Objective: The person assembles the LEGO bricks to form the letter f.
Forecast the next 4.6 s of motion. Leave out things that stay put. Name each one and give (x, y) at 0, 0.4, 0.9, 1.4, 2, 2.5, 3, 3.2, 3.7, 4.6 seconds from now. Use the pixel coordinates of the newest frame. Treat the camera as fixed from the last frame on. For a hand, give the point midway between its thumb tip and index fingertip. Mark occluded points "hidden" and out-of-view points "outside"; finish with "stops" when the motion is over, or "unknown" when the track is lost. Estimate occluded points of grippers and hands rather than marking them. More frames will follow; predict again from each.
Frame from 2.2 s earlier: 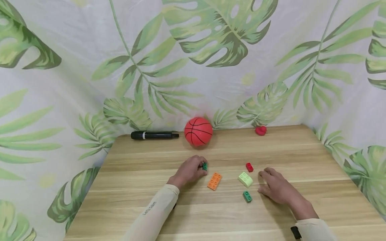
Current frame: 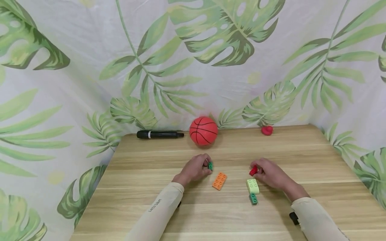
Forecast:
small red LEGO brick: (253, 171) (256, 169) (255, 170) (228, 157) (210, 161) stops
right hand: (243, 171) (243, 170) (245, 172) (219, 158) (202, 162) stops

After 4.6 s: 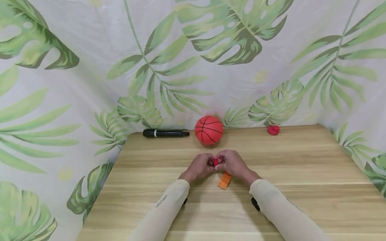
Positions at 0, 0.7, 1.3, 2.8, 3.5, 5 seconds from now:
flat orange LEGO plate: (225, 181) (225, 181) (226, 180) (219, 161) stops
right hand: (208, 164) (218, 170) (217, 181) (209, 161) stops

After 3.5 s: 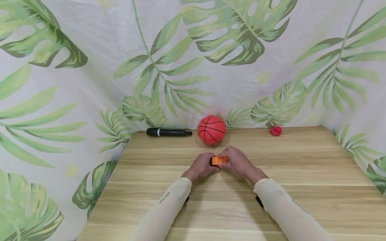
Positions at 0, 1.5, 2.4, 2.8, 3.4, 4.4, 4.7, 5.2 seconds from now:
small dark green LEGO brick: (263, 199) (263, 199) (263, 199) (263, 199) (263, 199) (268, 205) (263, 198) (237, 166)
right hand: (211, 161) (213, 162) (232, 164) (240, 176) (252, 189) (258, 206) (252, 198) (229, 165)

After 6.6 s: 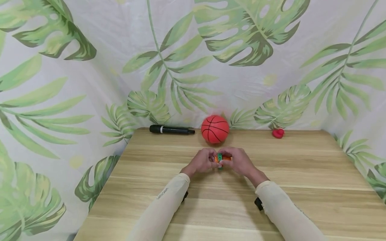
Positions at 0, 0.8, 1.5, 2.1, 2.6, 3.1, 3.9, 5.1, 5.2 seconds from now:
pale lime curved LEGO brick: (264, 188) (264, 188) (264, 188) (264, 188) (264, 188) (265, 188) (251, 171) (249, 182) (247, 178)
right hand: (211, 157) (213, 157) (213, 158) (219, 157) (240, 168) (254, 190) (241, 171) (238, 182) (238, 177)

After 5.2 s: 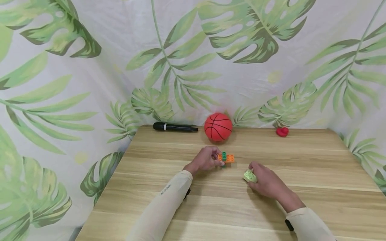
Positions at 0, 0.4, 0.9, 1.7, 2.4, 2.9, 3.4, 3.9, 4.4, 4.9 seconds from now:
pale lime curved LEGO brick: (250, 176) (238, 157) (225, 153) (225, 153) (228, 154) (228, 154) (227, 155) (229, 154) stops
right hand: (241, 176) (230, 155) (217, 151) (217, 151) (220, 152) (221, 153) (220, 153) (222, 153) (227, 154) (227, 162)

